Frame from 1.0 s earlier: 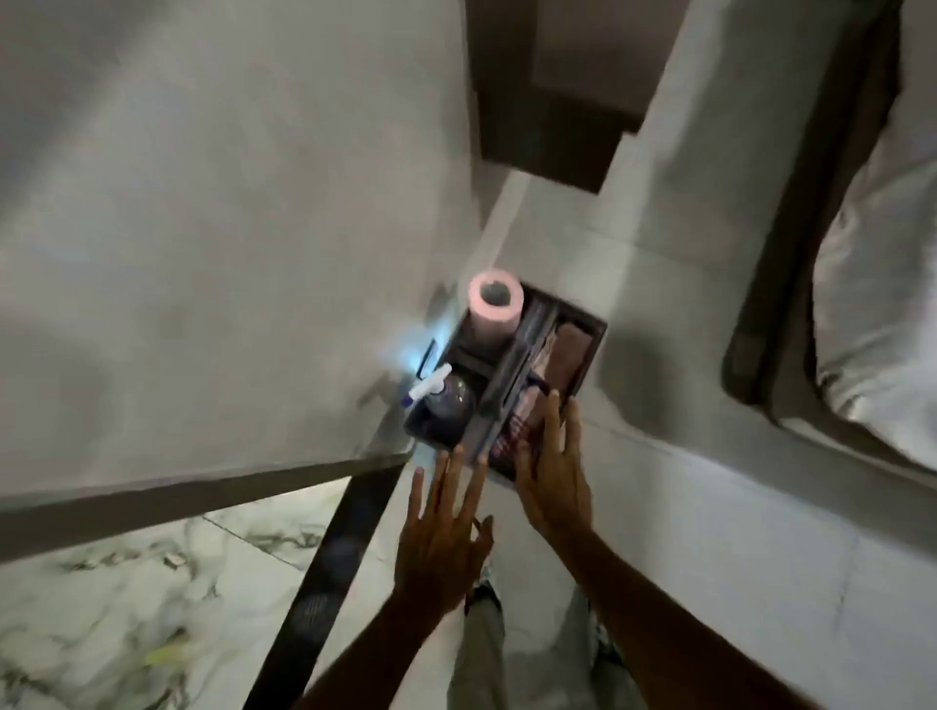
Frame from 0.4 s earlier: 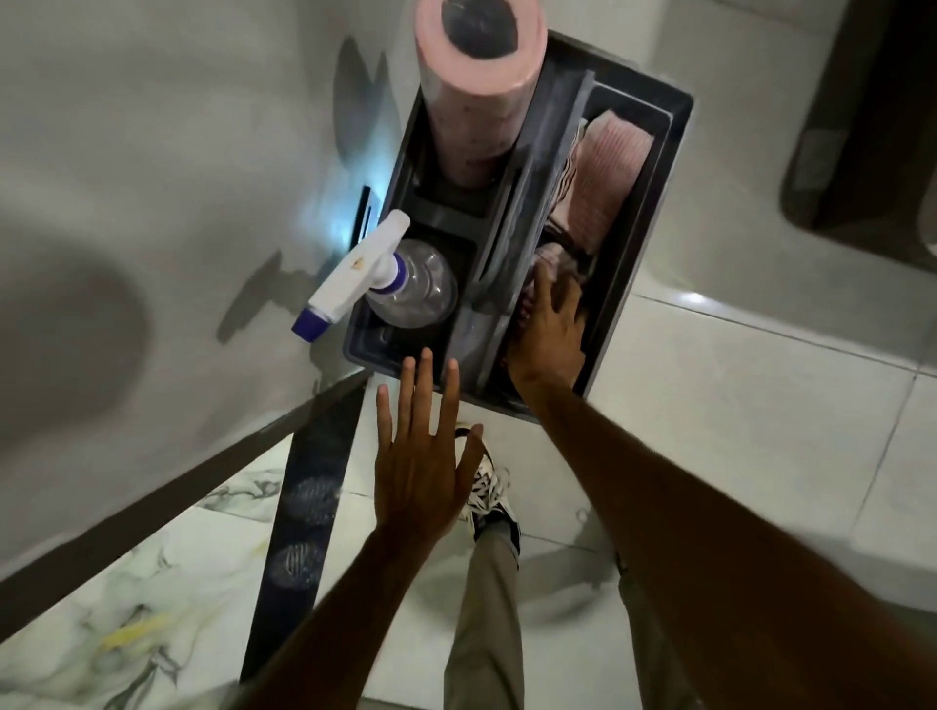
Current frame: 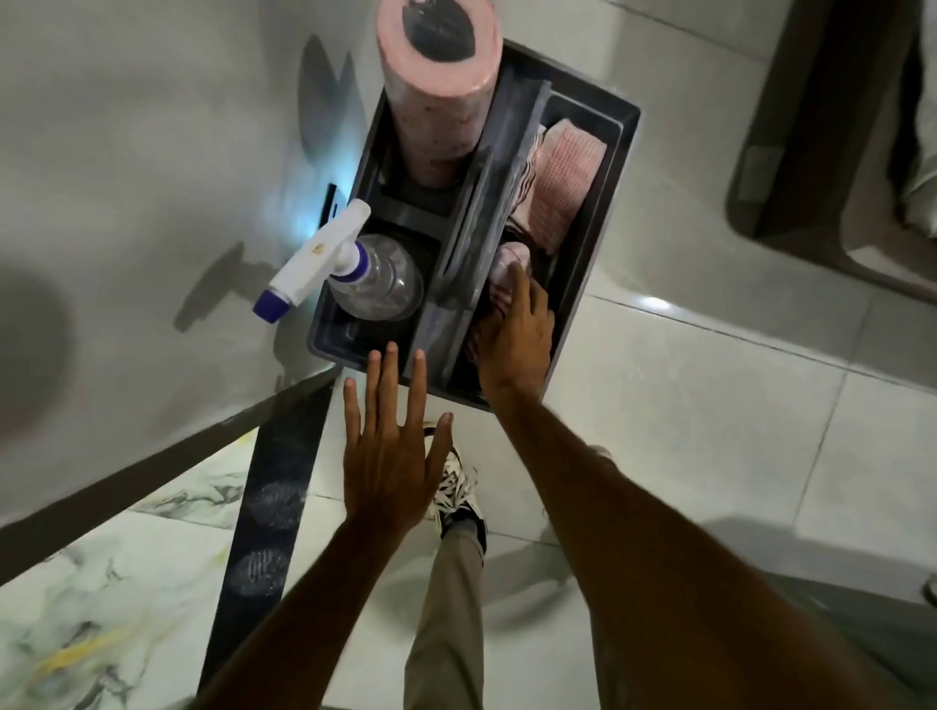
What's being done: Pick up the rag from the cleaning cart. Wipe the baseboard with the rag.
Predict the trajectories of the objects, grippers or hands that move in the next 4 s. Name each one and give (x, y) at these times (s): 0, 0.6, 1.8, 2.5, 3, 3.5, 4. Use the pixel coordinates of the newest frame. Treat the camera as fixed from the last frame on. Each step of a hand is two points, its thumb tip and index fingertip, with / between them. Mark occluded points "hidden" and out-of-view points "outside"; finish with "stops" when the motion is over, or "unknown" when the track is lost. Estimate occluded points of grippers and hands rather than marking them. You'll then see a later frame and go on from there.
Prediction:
pink and white checked rag: (505, 281) (541, 446) (297, 476) (269, 429) (268, 461) (253, 491) (245, 517)
left hand: (446, 411)/(410, 357) (499, 555)/(419, 503) (353, 544)/(322, 536) (343, 539)/(315, 532) (341, 541)/(309, 536) (333, 547)/(303, 547) (339, 563)/(307, 565)
right hand: (481, 321)/(516, 264) (563, 474)/(563, 390) (299, 484)/(288, 466) (274, 443)/(263, 417) (281, 475)/(263, 455) (263, 506)/(240, 489) (260, 532)/(238, 514)

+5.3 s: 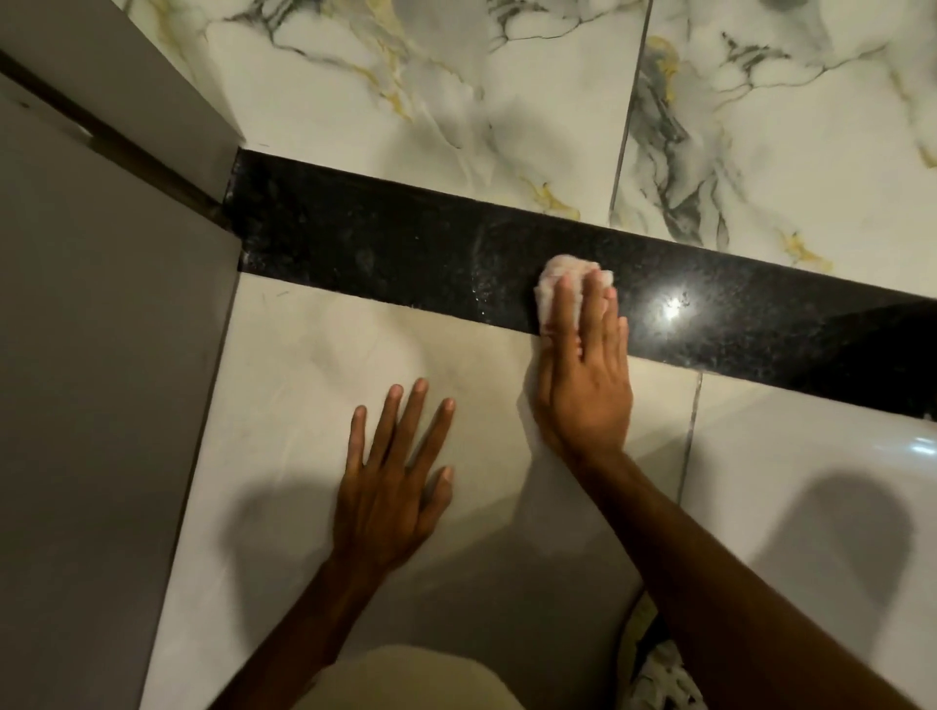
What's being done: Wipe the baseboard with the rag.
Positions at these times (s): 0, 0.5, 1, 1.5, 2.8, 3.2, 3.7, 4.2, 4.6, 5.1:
pink and white checked rag: (570, 291) (527, 279) (433, 262) (362, 257) (643, 310) (693, 310) (758, 331) (838, 350) (810, 297) outside
left hand: (449, 461)/(439, 398) (435, 445)/(421, 382) (414, 432)/(385, 374) (415, 433)/(381, 373) (552, 438)/(548, 367) (601, 432)/(601, 364) stops
right hand: (554, 339)/(576, 280) (516, 327)/(528, 263) (443, 314)/(432, 247) (388, 297)/(358, 241) (629, 356)/(651, 296) (680, 357)/(704, 300) (743, 373)/(771, 319) (810, 383)/(854, 338) (772, 325)/(821, 274) outside

